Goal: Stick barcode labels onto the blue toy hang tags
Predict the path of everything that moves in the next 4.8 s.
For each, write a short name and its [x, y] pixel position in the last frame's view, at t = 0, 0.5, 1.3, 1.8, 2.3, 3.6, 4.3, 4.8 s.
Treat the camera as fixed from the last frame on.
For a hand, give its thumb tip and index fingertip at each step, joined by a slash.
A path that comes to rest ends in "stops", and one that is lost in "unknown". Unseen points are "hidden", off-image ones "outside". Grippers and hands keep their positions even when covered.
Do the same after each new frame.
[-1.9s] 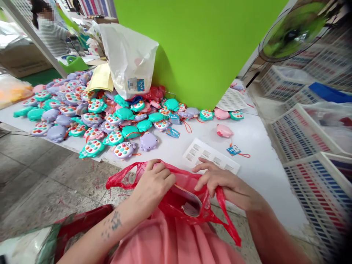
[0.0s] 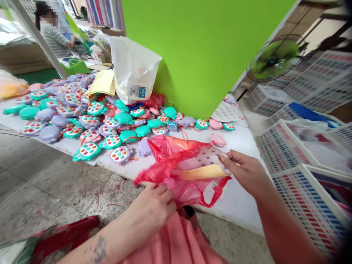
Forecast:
red plastic bag: [179, 172] [181, 159] [173, 186] [177, 182] [176, 182] [173, 188] stops
partly used label sheet with yellow backing: [202, 163] [200, 163] [207, 155] [221, 141] [203, 144] [226, 159] [209, 145] [192, 153]
full label sheet with yellow backing: hidden hidden hidden hidden hidden [191, 150] [186, 156] [187, 174]
left hand: [173, 206]/[171, 208] [180, 144]/[175, 115] [174, 153]/[172, 141] [183, 189]/[182, 192] [177, 144]/[184, 147] [179, 156]/[180, 148] [180, 157]/[182, 150] [177, 151]/[179, 147]
right hand: [219, 157]/[223, 165] [220, 172]/[216, 175] [233, 167]/[228, 166] [232, 157]/[237, 157] [216, 161]/[216, 154] [236, 162]/[232, 156] [227, 153]/[229, 141] [208, 160]/[209, 147]

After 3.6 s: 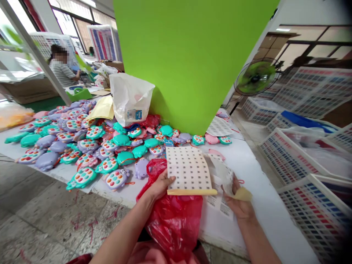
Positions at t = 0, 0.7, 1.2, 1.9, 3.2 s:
red plastic bag: [172, 216] [173, 218] [172, 218] [172, 219] [161, 203]
partly used label sheet with yellow backing: [225, 178] [205, 164] [189, 174] [186, 172] [213, 173]
full label sheet with yellow backing: [188, 171] [184, 178] [186, 198] [185, 202] hidden
left hand: [176, 178]/[177, 169] [177, 180]/[179, 170] [173, 173]/[176, 167] [173, 174]/[173, 166] [171, 215]/[175, 196]
right hand: [235, 181]/[231, 175] [224, 172]/[225, 159] [207, 181]/[207, 165] [209, 195]/[201, 182] [228, 188]/[227, 172]

